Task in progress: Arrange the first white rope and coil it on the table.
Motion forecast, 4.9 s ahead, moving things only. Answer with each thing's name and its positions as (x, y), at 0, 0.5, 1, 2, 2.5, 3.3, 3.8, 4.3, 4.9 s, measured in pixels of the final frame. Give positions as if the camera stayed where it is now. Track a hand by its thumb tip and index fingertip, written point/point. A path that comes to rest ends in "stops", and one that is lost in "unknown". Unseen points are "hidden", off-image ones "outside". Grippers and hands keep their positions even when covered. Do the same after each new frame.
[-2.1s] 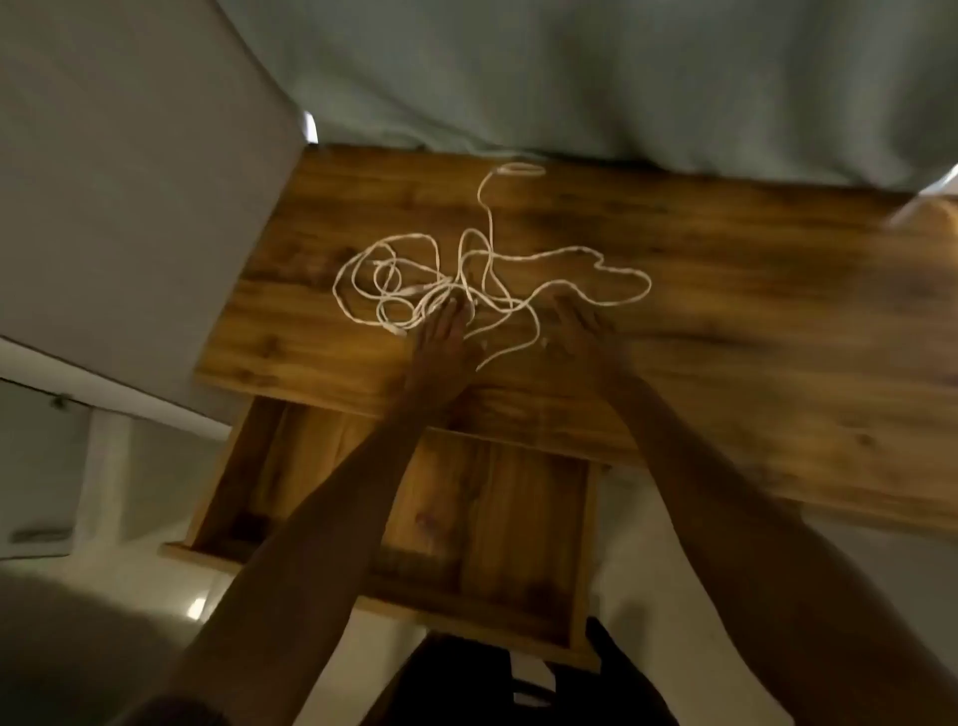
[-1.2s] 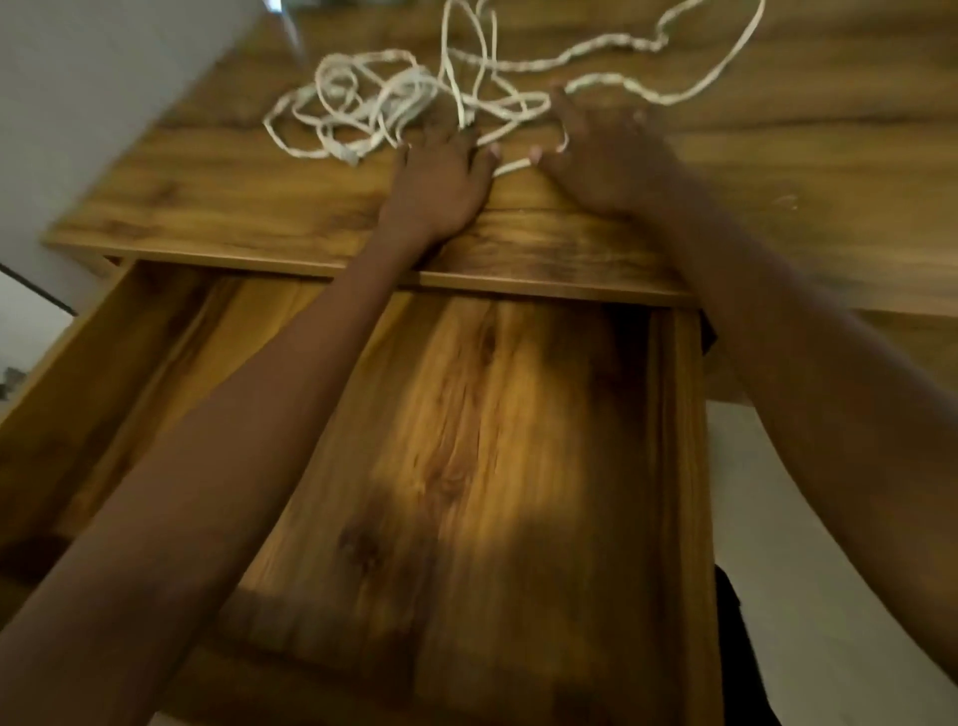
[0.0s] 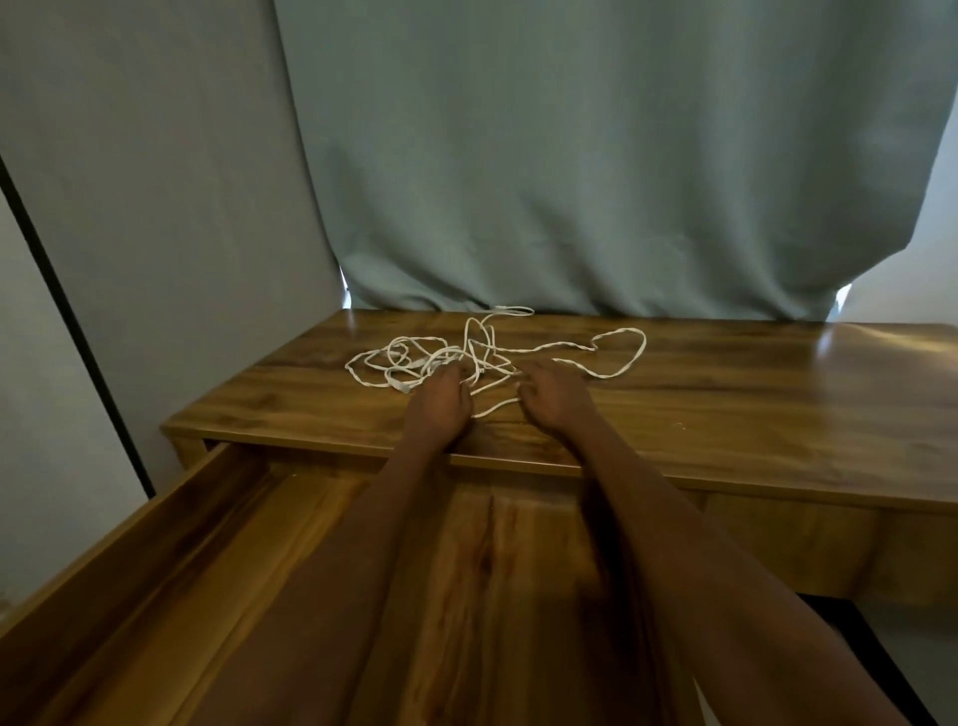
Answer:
white rope-like cable: (498, 364) (498, 364) (477, 369) (505, 382) (472, 375) (499, 378) (519, 370) (504, 369) (553, 367)
left hand: (463, 385)/(462, 370) (409, 395)/(399, 378) (371, 395)/(375, 372) (418, 388)/(433, 411) (379, 381)/(404, 405) (371, 361)/(400, 369) (404, 366)/(430, 374) (435, 352)/(433, 375) (440, 301)/(457, 285)
right hand: (520, 382)/(516, 362) (458, 411)/(448, 400) (495, 392)/(491, 392) (538, 408)/(540, 387) (474, 380)/(475, 388) (564, 378)/(550, 364) (567, 365)/(583, 370) (501, 388)/(489, 374) (544, 395)/(540, 394)

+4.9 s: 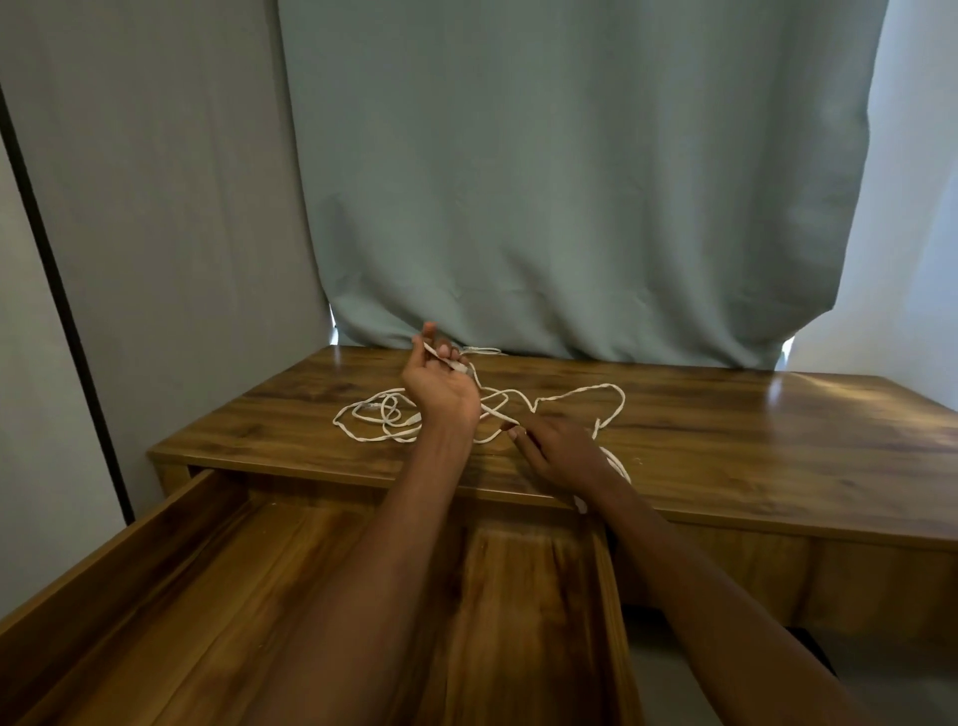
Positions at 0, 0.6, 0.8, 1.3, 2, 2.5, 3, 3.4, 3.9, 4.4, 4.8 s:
white rope-like cable: (524, 404) (537, 403) (528, 397) (498, 410) (510, 399) (484, 390) (525, 404) (523, 374) (447, 391) (497, 403) (485, 367)
left hand: (422, 342)/(438, 328) (500, 398)/(497, 433) (519, 391)/(510, 418) (445, 327)/(462, 343) (518, 369)/(502, 419) (442, 317)/(458, 328) (519, 383)/(501, 438) (522, 347)/(511, 373) (396, 315)/(431, 335) (515, 365)/(483, 428) (475, 337)/(473, 363)
right hand: (514, 428)/(511, 428) (547, 401)/(549, 397) (543, 396)/(531, 373) (505, 428)/(507, 434) (544, 375)/(549, 376) (496, 422)/(500, 428) (532, 403)/(541, 400) (534, 393)/(537, 389) (487, 418)/(503, 432) (527, 390)/(542, 389) (498, 409)/(502, 412)

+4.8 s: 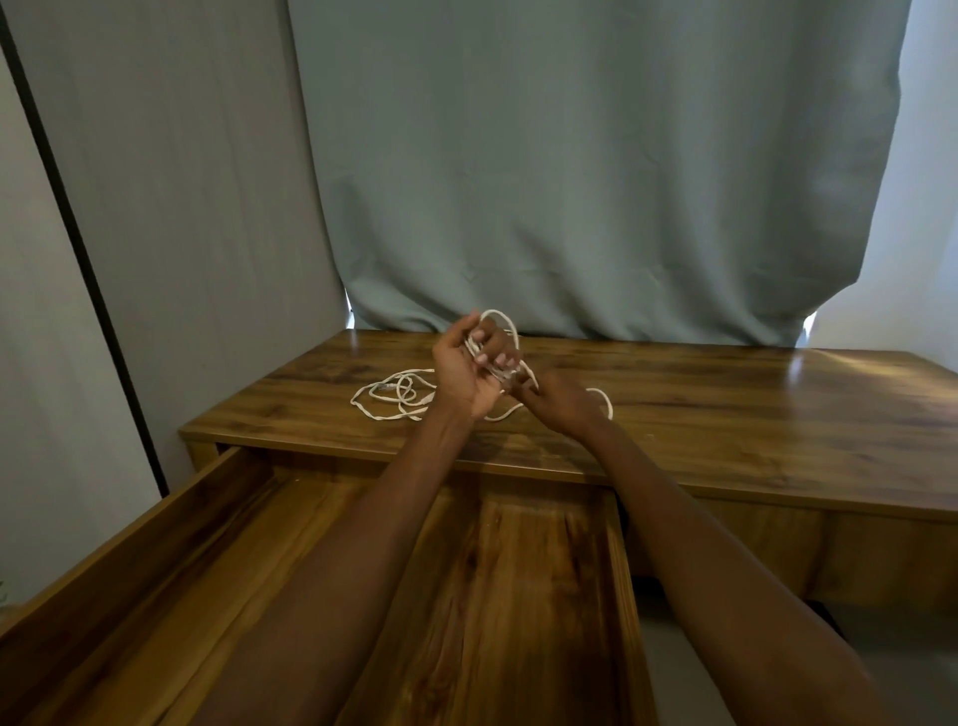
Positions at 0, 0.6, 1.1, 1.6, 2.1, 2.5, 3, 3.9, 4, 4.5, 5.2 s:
white rope-like cable: (497, 344) (485, 382) (509, 401) (463, 356) (451, 361) (490, 406) (486, 356) (485, 385) (483, 388) (478, 394) (495, 392)
left hand: (486, 315)/(484, 340) (487, 356)/(464, 399) (515, 392)/(469, 403) (439, 306)/(452, 321) (485, 357)/(458, 393) (518, 402)/(487, 421) (473, 329)/(451, 359) (479, 365)/(454, 386) (481, 369)/(456, 391) (477, 347)/(471, 399) (458, 347)/(486, 379)
right hand: (510, 386)/(515, 389) (524, 389)/(520, 384) (567, 389)/(562, 378) (484, 436)/(494, 428) (511, 396)/(521, 394) (535, 379)/(539, 375) (496, 391)/(493, 388) (484, 372)/(484, 386) (483, 373)/(483, 386) (487, 384)/(496, 402) (502, 386)/(501, 393)

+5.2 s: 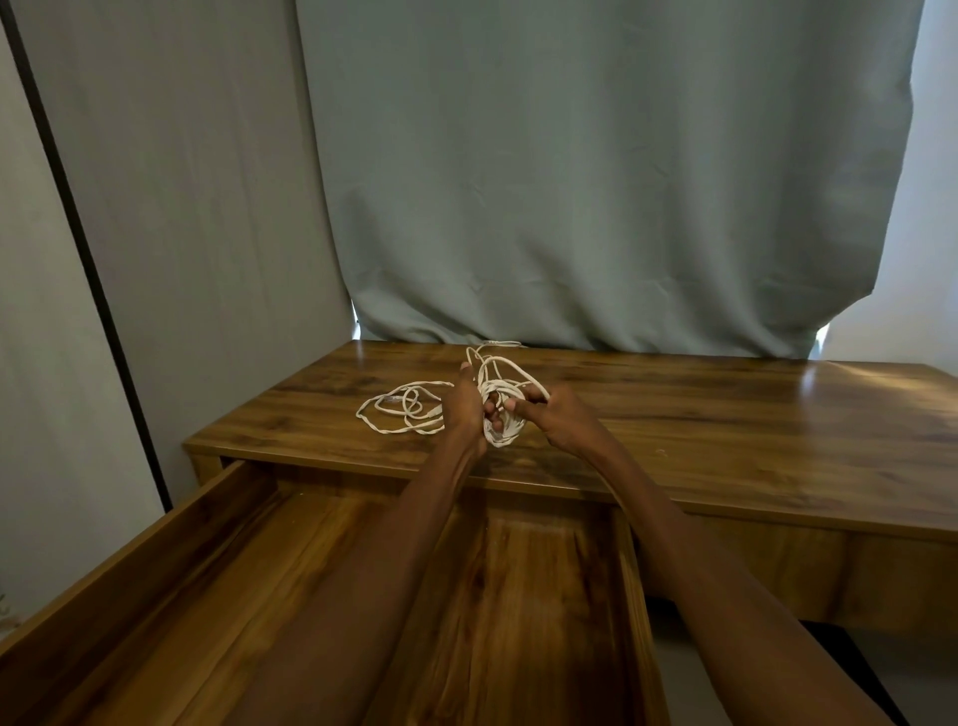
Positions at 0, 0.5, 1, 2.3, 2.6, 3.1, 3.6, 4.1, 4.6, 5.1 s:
white rope-like cable: (503, 407) (524, 398) (531, 413) (530, 437) (534, 438) (526, 424) (513, 413) (510, 413) (526, 411) (518, 421)
left hand: (465, 360)/(494, 393) (531, 387)/(513, 370) (529, 395)/(536, 384) (538, 418)/(537, 382) (535, 424)/(539, 392) (525, 403)/(520, 373) (510, 396)/(504, 384) (508, 403)/(504, 385) (527, 394)/(504, 365) (510, 400)/(497, 372)
right hand: (510, 400)/(509, 408) (529, 389)/(531, 402) (535, 378)/(535, 374) (577, 384)/(567, 381) (600, 380)/(593, 379) (555, 409)/(546, 401) (538, 421)/(525, 401) (514, 422)/(519, 380) (537, 404)/(538, 379) (574, 380)/(567, 364)

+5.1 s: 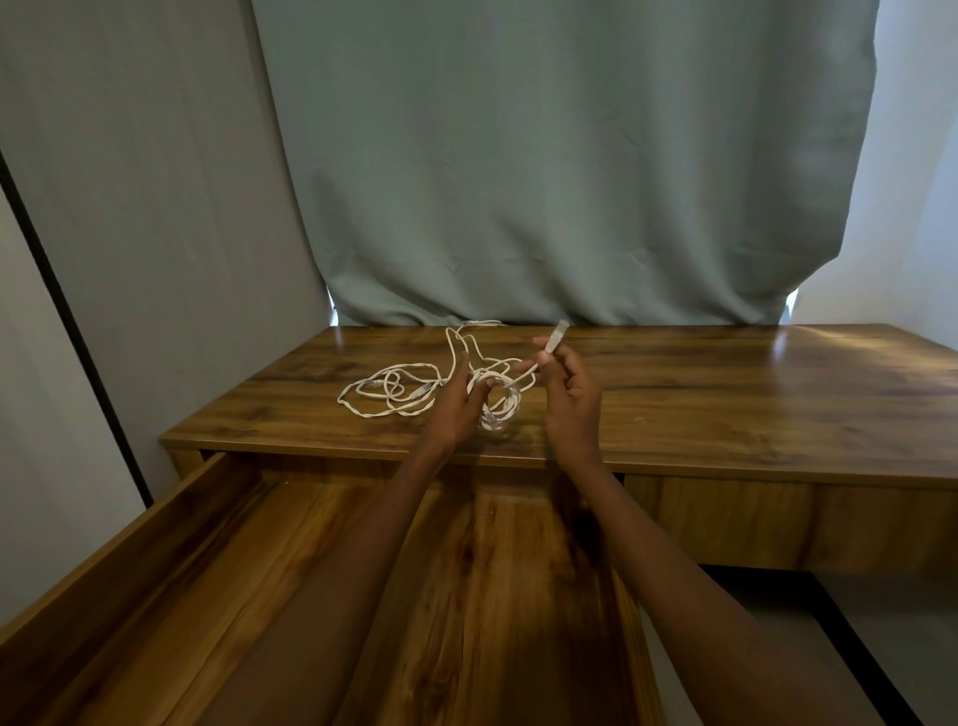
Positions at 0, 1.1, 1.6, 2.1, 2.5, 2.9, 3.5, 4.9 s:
white rope-like cable: (498, 397) (502, 401) (496, 390) (480, 396) (524, 396) (525, 370) (514, 381) (521, 394)
left hand: (490, 377)/(476, 349) (495, 382)/(501, 375) (486, 375)/(490, 368) (466, 379)/(468, 374) (513, 377)/(524, 374) (513, 349)/(523, 345) (505, 362)/(510, 356) (513, 374)/(523, 366)
right hand: (552, 353)/(545, 337) (516, 384)/(506, 381) (503, 373)/(507, 361) (556, 351)/(545, 358) (581, 361)/(580, 355) (544, 370)/(530, 368) (533, 380)/(527, 360) (556, 371)/(543, 369)

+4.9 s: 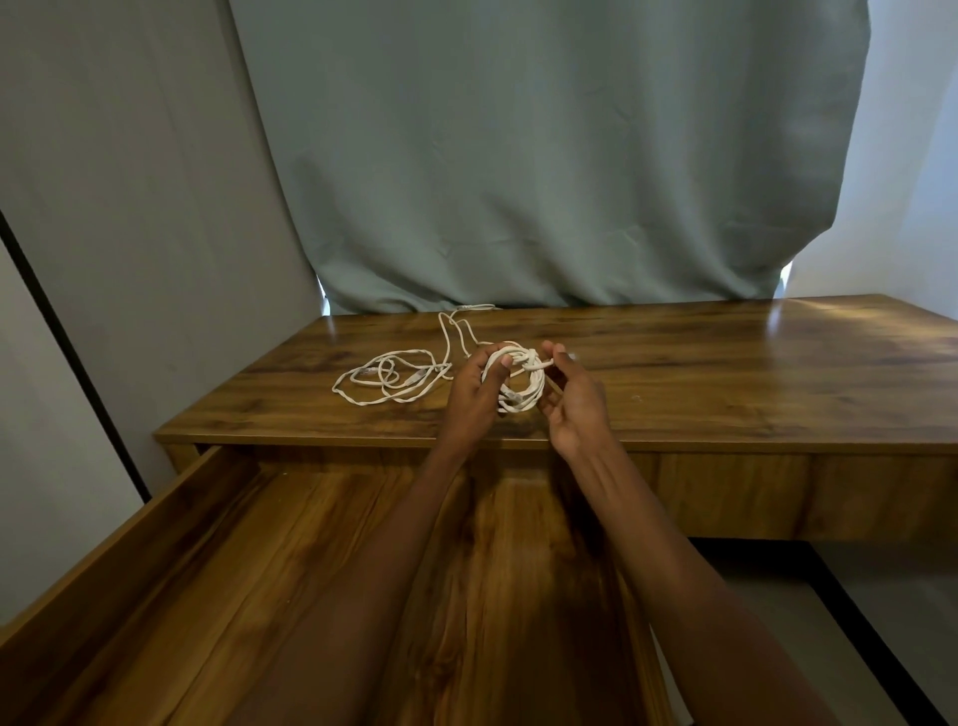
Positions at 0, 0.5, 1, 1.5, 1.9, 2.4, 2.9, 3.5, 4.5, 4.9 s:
white rope-like cable: (516, 376) (516, 375) (513, 378) (507, 380) (503, 377) (521, 371) (527, 365) (531, 380) (564, 374) (648, 391)
left hand: (508, 356)/(517, 348) (508, 354)/(515, 348) (510, 358)/(516, 349) (498, 363)/(504, 360) (490, 362)/(493, 359) (506, 358)/(513, 360) (513, 351)/(520, 352) (520, 363)/(519, 356) (562, 351)/(561, 361) (637, 367)/(641, 388)
right hand: (551, 352)/(537, 351) (546, 348)/(521, 363) (528, 364)/(517, 365) (508, 377)/(499, 385) (514, 379)/(507, 364) (519, 388)/(513, 362) (550, 358)/(548, 349) (561, 361)/(539, 370) (588, 364)/(582, 354) (666, 374)/(661, 377)

